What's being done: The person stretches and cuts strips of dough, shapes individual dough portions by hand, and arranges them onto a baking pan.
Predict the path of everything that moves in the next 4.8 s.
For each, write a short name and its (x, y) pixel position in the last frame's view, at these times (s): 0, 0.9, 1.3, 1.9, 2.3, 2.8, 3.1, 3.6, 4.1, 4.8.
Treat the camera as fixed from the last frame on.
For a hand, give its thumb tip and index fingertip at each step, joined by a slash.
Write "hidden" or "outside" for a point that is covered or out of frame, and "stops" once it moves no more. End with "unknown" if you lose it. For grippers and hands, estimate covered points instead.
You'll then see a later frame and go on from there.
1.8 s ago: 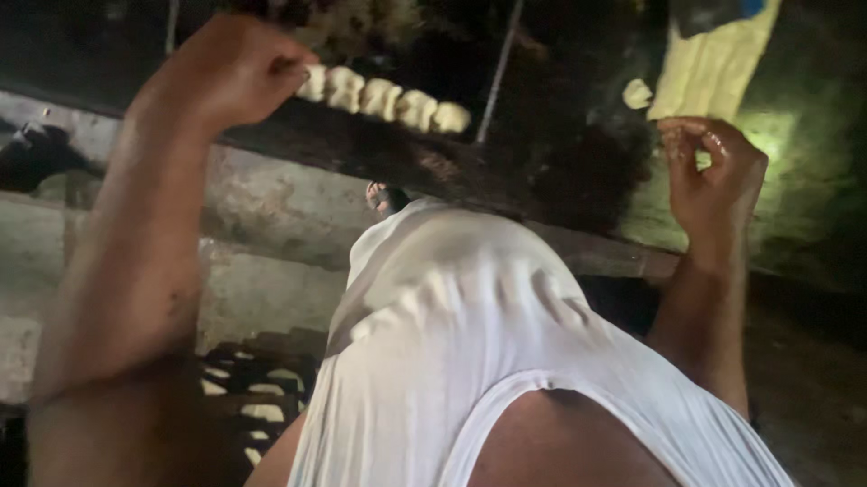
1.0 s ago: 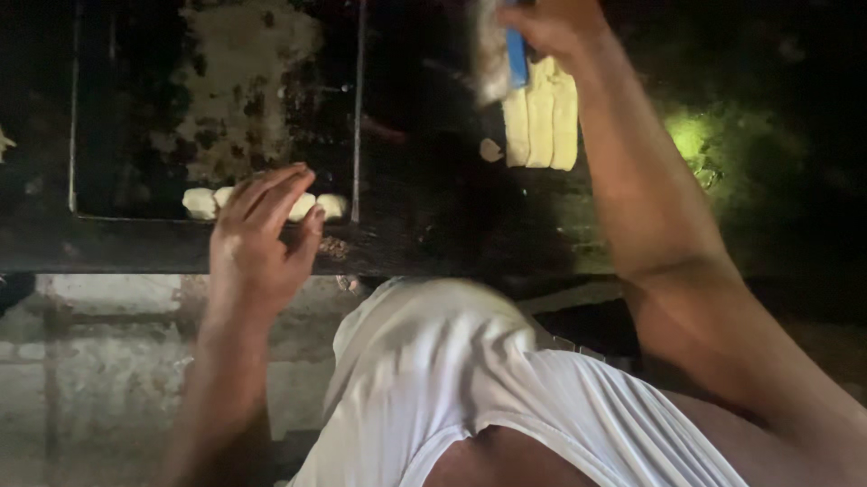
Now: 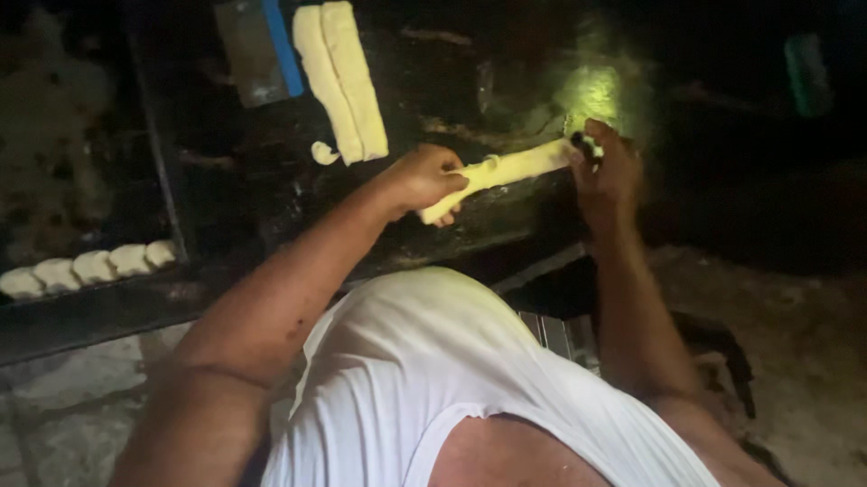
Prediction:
dough scraper with blue handle: (259, 51) (259, 51) (259, 51) (259, 51) (259, 51) (347, 47) (343, 89) (337, 164) (497, 157) (644, 112)
long dough strip: (507, 168) (515, 169) (517, 162) (509, 173) (483, 181) (404, 197) (348, 182) (403, 166) (415, 181) hidden
left hand: (467, 180)/(469, 188) (469, 172)/(471, 182) (470, 189)/(466, 172) (439, 195)/(424, 173) (376, 206)/(378, 195) (366, 212)/(364, 199) (349, 197)/(351, 192) (367, 197)/(372, 183) (360, 199)/(366, 194) (376, 217)/(374, 201)
right hand: (588, 143)/(588, 129) (533, 189)/(541, 154) (488, 196)/(494, 166) (463, 222)/(446, 196) (427, 233)/(407, 200) (389, 34)/(403, 25) (372, 21)/outside (444, 172)/(449, 138) (543, 150)/(557, 132) (645, 111)/(663, 99)

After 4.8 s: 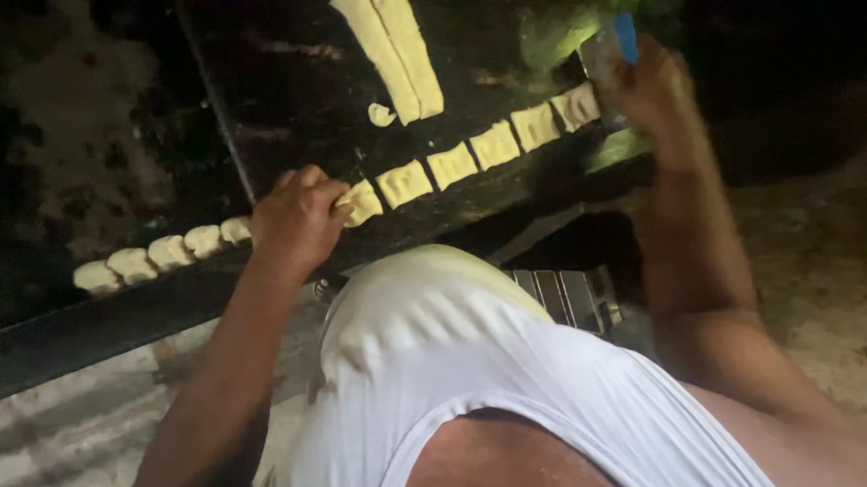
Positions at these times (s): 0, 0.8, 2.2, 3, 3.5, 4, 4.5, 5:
dough scraper with blue handle: (610, 61) (462, 33) stops
dough portion: (358, 203) (283, 191) (264, 234) (286, 206) (258, 200) (152, 202) (208, 192) (197, 215)
small dough piece: hidden (519, 116) (519, 116) (519, 116) (570, 86) (345, 142) hidden hidden
left hand: (348, 210)/(344, 193) (294, 188)/(290, 175) (316, 183)/(316, 176) (359, 195)/(369, 173) (303, 198)/(296, 173) (254, 172)/(234, 146) (292, 159)/(278, 140) (285, 172)/(294, 146)
right hand: (614, 60)/(632, 43) (333, 190)/(345, 176) (357, 188)/(351, 185) (380, 209)/(360, 186) (584, 100)/(581, 82) (395, 159)/(394, 139) (360, 209)/(349, 196) (324, 201)/(305, 173)

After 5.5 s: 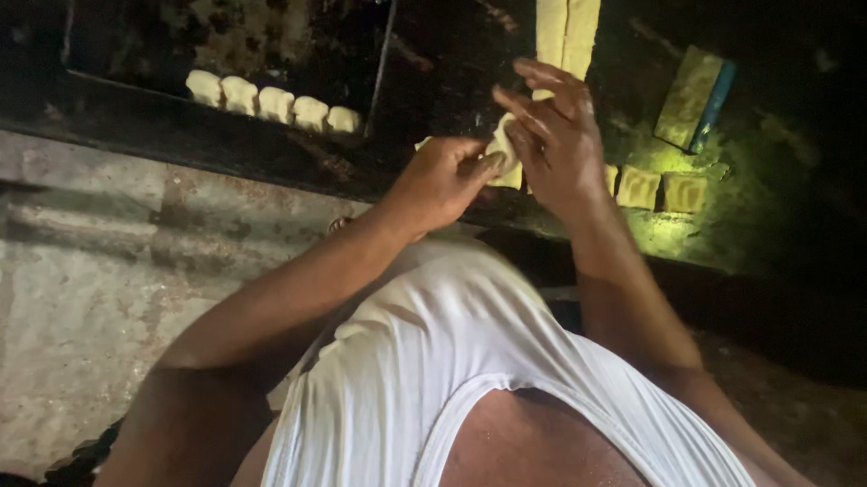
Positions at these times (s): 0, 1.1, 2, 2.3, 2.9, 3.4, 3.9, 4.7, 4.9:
dough portion: (503, 146) (372, 88) (200, 99) (231, 108) (167, 86) stops
dough portion: (507, 176) (507, 176) (507, 176) (507, 176) (511, 181) (370, 133) (437, 156) (498, 151) (490, 146)
small dough piece: hidden (450, 170) (450, 170) (450, 170) (450, 170) (419, 167) hidden hidden hidden
left hand: (495, 165)/(489, 164) (315, 144)/(304, 124) (263, 107)/(269, 95) (260, 115)/(272, 101) (320, 128)/(327, 100) (379, 137)/(382, 128) (456, 165)/(460, 152) (495, 179)/(486, 136) (499, 170)/(511, 145)
right hand: (508, 132)/(502, 112) (477, 93)/(480, 60) (489, 129)/(488, 123) (561, 154)/(555, 153) (533, 184)/(534, 172) (434, 167)/(432, 152) (466, 155)/(474, 133) (520, 151)/(526, 134) (521, 157)/(520, 148)

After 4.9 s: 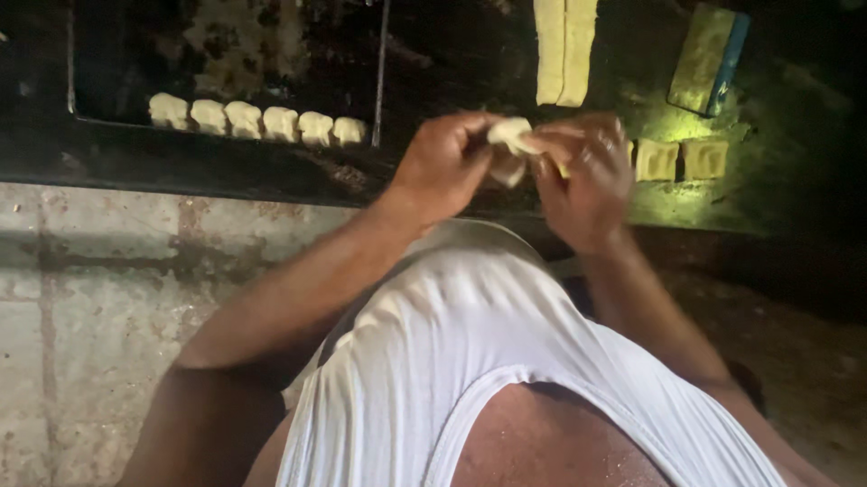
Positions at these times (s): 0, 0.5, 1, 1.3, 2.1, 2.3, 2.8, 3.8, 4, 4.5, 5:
dough portion: (509, 137) (485, 108) (530, 127) (547, 117) (495, 146) (472, 140) (341, 31) (190, 97) (189, 99) (185, 105) (185, 105)
dough portion: (551, 162) (551, 162) (551, 162) (551, 162) (551, 162) (551, 162) (551, 162) (551, 162) (551, 162) (551, 162) (612, 157)
dough portion: (596, 165) (596, 165) (596, 165) (596, 165) (596, 165) (596, 165) (596, 165) (596, 165) (596, 165) (704, 162) (611, 119)
left hand: (512, 157)/(522, 129) (486, 127)/(487, 93) (522, 146)/(525, 114) (536, 143)/(535, 107) (496, 134)/(471, 66) (374, 99)/(353, 36) (126, 98)/(97, 73) (213, 128)/(203, 117) (260, 102)/(264, 96) (552, 183)/(554, 158) (548, 143)/(543, 139)
right hand: (533, 141)/(533, 132) (582, 143)/(574, 136) (548, 214)/(545, 213) (554, 158)/(562, 133) (516, 131)/(504, 114) (504, 111)/(502, 110) (413, 36)/(410, 19) (613, 83)/(600, 74) (704, 134)/(691, 127) (635, 186)/(637, 166) (556, 179)/(565, 157)

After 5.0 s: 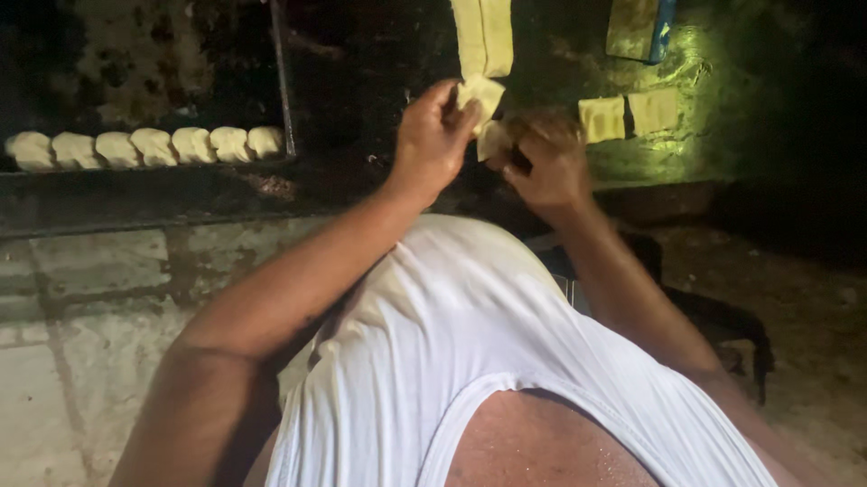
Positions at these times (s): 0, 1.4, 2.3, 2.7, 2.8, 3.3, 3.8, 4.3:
dough portion: (478, 99) (454, 118) (474, 98) (475, 112) (473, 120) (482, 148) (346, 120) (274, 81)
left hand: (483, 116)/(480, 112) (468, 105)/(472, 97) (472, 83)/(493, 90) (479, 116)/(491, 84) (477, 131)/(483, 76) (321, 127)/(306, 94) (306, 154)/(298, 144) (325, 72)/(310, 59)
right hand: (502, 154)/(506, 128) (480, 142)/(487, 126) (489, 149)/(499, 106) (500, 105)/(497, 81) (502, 120)/(497, 90) (508, 155)/(502, 112) (414, 114)/(416, 78) (407, 98)/(397, 80)

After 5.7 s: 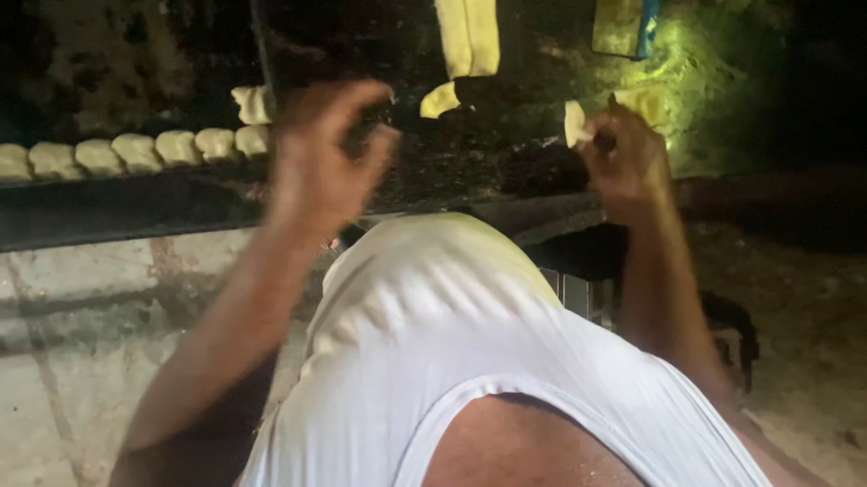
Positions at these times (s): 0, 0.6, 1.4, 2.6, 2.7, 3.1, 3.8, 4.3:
dough portion: (577, 124) (419, 157) (436, 124) (412, 55) (403, 58) (411, 99) (411, 116) (330, 23)
left hand: (389, 138)/(377, 87) (417, 120)/(436, 124) (452, 138)/(465, 118) (418, 71)/(419, 47) (418, 73)/(425, 48) (408, 97)/(419, 84) (259, 62)/(236, 10) (296, 64)/(279, 12)
right hand: (584, 144)/(589, 128) (438, 185)/(438, 152) (442, 166)/(460, 129) (452, 100)/(445, 62) (449, 111)/(440, 69) (428, 97)/(426, 82) (429, 123)/(430, 78) (365, 58)/(357, 15)

